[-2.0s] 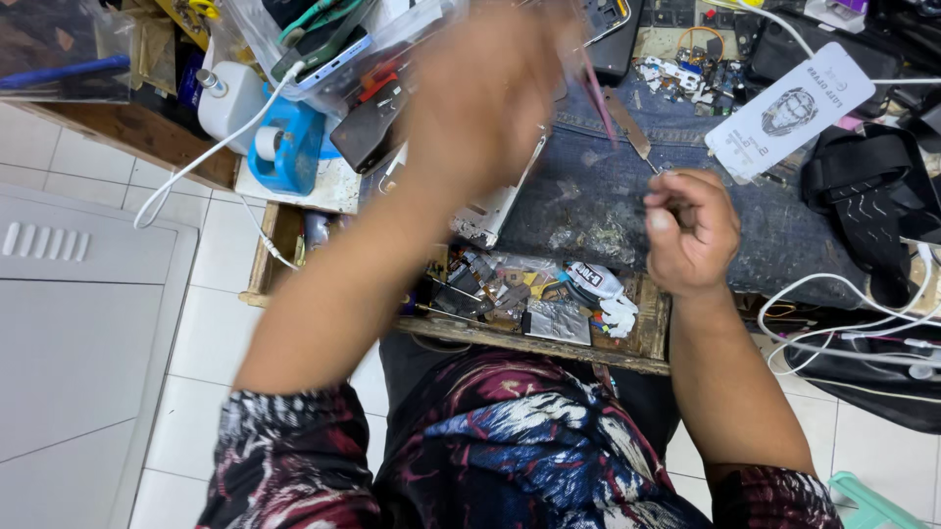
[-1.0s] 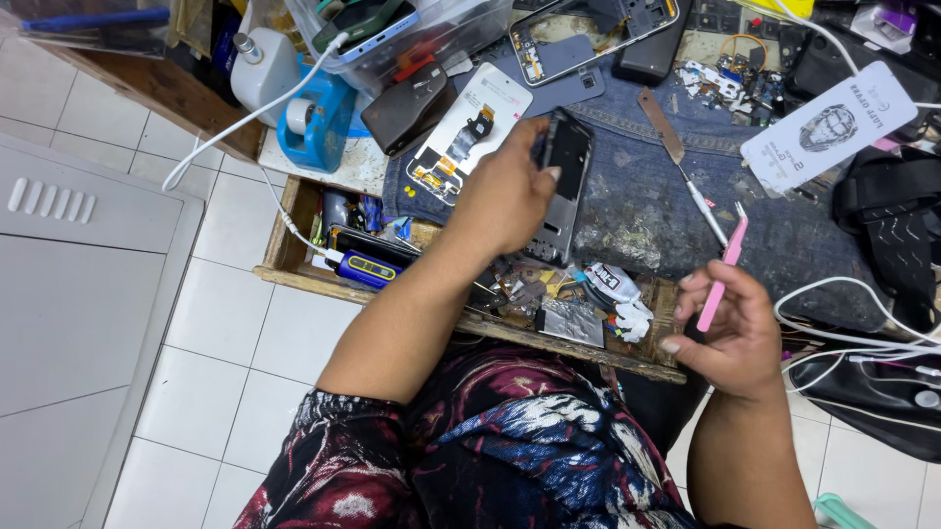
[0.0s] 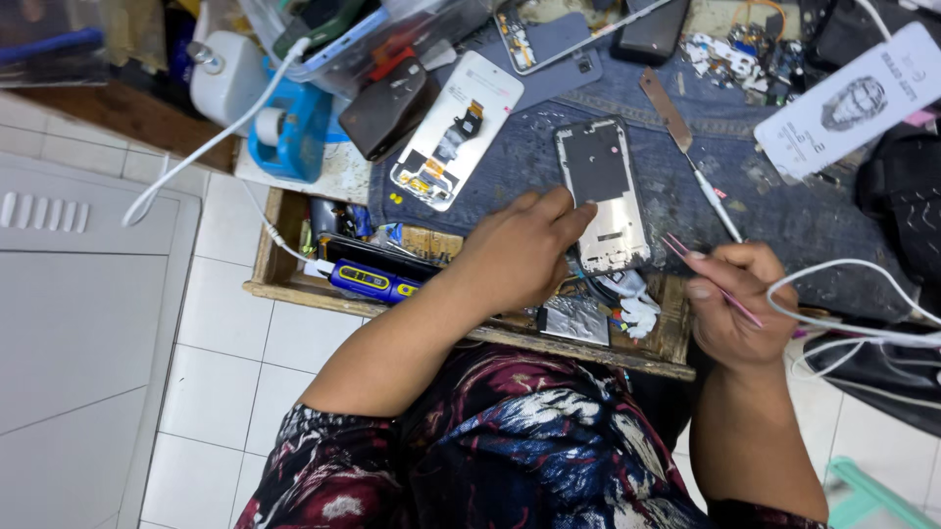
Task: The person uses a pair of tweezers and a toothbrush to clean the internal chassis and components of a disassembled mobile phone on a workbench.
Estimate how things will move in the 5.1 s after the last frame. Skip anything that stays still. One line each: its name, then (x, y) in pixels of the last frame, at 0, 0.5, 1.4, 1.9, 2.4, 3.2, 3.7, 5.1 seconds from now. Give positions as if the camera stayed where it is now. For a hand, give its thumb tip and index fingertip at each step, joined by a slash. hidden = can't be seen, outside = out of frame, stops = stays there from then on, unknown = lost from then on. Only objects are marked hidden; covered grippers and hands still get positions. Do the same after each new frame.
pink tweezers: (715, 284) (695, 269) (690, 294) (687, 304) (683, 302) (683, 304) (682, 304) (664, 278)
left hand: (554, 265)/(588, 211) (580, 279)/(618, 236) (582, 276)/(628, 228) (583, 270)/(626, 228) (582, 267)/(625, 228) stops
right hand: (689, 279)/(698, 260) (671, 260)/(696, 253) (667, 275)/(683, 276) (663, 290)/(680, 290) (654, 301)/(676, 290) (657, 301)/(675, 292) (654, 285)/(670, 289) (654, 261)/(658, 268)

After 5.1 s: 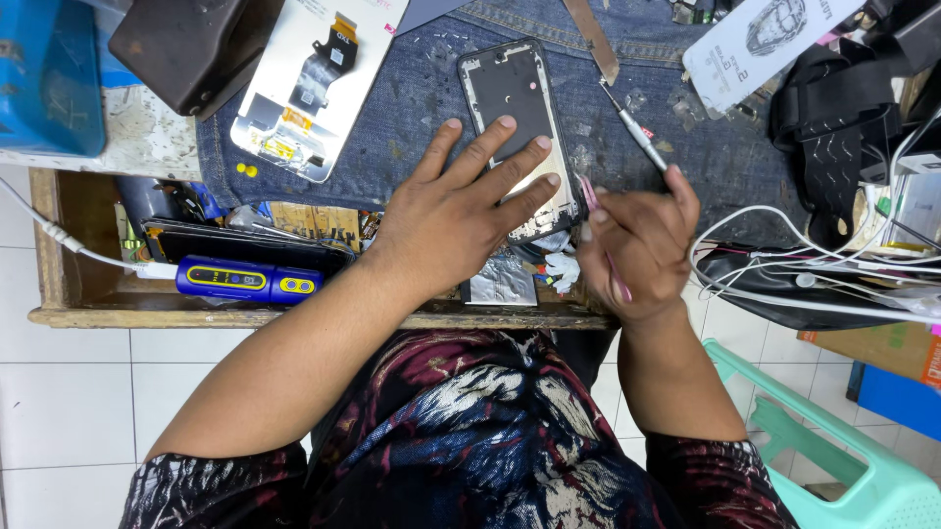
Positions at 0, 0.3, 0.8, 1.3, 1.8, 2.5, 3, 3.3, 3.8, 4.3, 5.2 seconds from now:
pink tweezers: (604, 238) (595, 224) (590, 243) (591, 241) (594, 255) (584, 201) (606, 212) (603, 202) (601, 208) (601, 173) (599, 178)
right hand: (591, 216)/(597, 227) (586, 206)/(589, 219) (580, 220)/(588, 248) (580, 218)/(590, 243) (579, 236)/(586, 245) (572, 185)/(574, 192) (591, 199)/(595, 198) (589, 181)/(593, 180) (590, 193)/(590, 195) (586, 160)/(588, 146) (587, 167)/(586, 159)

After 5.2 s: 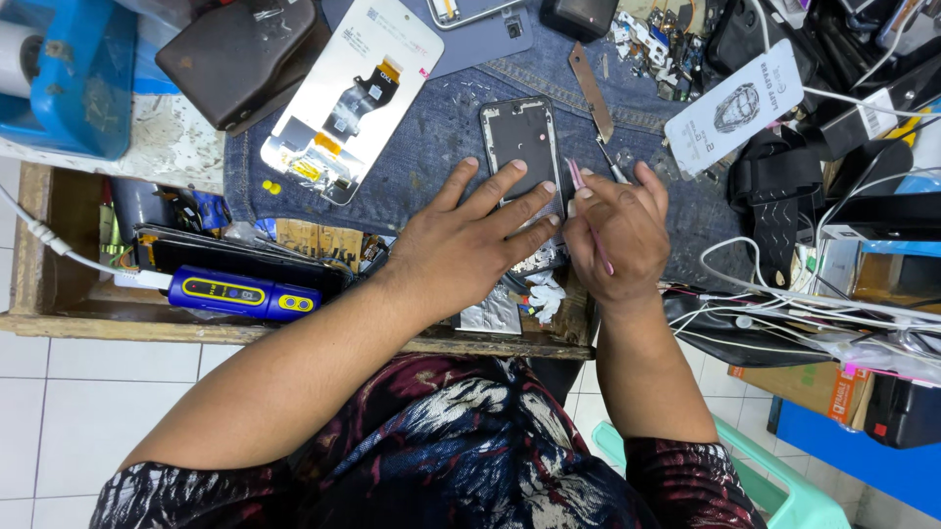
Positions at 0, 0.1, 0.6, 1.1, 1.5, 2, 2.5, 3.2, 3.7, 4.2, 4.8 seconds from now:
pink tweezers: (590, 216) (587, 215) (591, 223) (592, 221) (592, 215) (585, 224) (591, 213) (585, 185) (595, 198) (590, 156) (600, 152)
left hand: (506, 250)/(551, 223) (507, 252)/(551, 222) (511, 250)/(552, 216) (469, 306)/(466, 291) (470, 306)/(475, 285) (535, 258)/(549, 226) (531, 232)/(541, 200) stops
right hand: (578, 206)/(581, 199) (576, 203)/(579, 201) (573, 209)/(583, 211) (582, 208)/(587, 215) (582, 201)/(588, 211) (577, 210)/(577, 210) (577, 195)/(582, 201) (571, 174)/(575, 165) (578, 180)/(582, 175) (573, 147)/(577, 137) (577, 136)/(591, 131)

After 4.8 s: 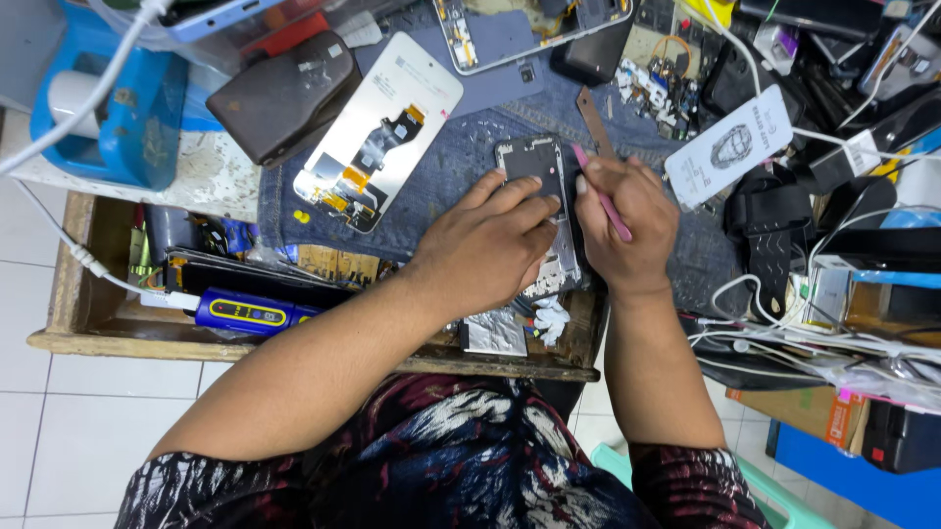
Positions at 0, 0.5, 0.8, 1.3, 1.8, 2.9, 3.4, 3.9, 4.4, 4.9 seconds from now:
pink tweezers: (601, 193) (599, 191) (600, 195) (592, 211) (592, 212) (612, 177) (603, 190) (601, 195) (599, 198) (593, 199)
right hand: (581, 178)/(593, 174) (579, 177)/(588, 172) (581, 183)/(595, 176) (575, 197)/(583, 194) (574, 199)/(582, 194) (588, 162)/(595, 161) (587, 172)/(594, 177) (585, 177)/(593, 178) (585, 181)/(592, 183) (580, 179)/(587, 184)

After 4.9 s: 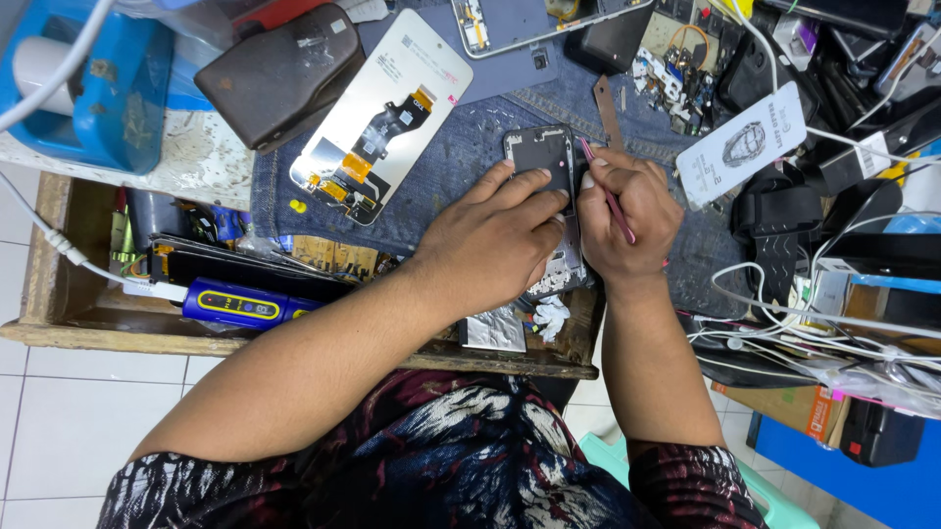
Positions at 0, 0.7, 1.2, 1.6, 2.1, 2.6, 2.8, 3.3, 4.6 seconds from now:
pink tweezers: (607, 193) (614, 210) (613, 240) (630, 319) (649, 309) (649, 300) (645, 297) (628, 302) (588, 332)
left hand: (542, 257)/(549, 235) (544, 256)/(549, 236) (544, 254)/(547, 233) (543, 256)/(554, 226) (542, 252)/(552, 222) (544, 258)/(557, 225) (543, 261)/(558, 226) (546, 262)/(558, 228) (519, 280)/(570, 207)
right hand: (594, 171)/(602, 176) (602, 188)/(607, 189) (602, 224)/(610, 224) (614, 297)/(630, 303) (627, 300)/(635, 298) (626, 293)/(630, 298) (621, 291)/(626, 290) (607, 297)/(609, 294) (566, 315)/(576, 317)

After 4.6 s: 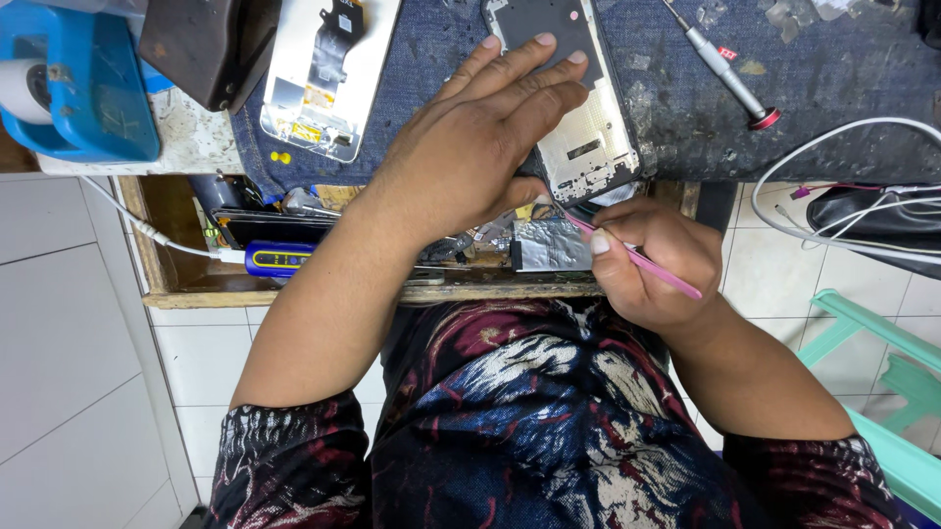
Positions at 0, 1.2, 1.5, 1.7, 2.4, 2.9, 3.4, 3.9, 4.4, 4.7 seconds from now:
pink tweezers: (629, 253) (624, 260) (620, 252) (611, 250) (615, 253) (611, 254) (612, 258) (625, 250) (640, 230) (644, 212)
right hand: (596, 233)/(613, 235) (584, 246)/(602, 235) (585, 242)/(602, 233) (578, 239)/(598, 233) (582, 247)/(605, 239) (585, 245)/(608, 241) (583, 249)/(604, 240) (590, 249)/(599, 222) (599, 230)/(612, 209) (603, 214)/(612, 200)

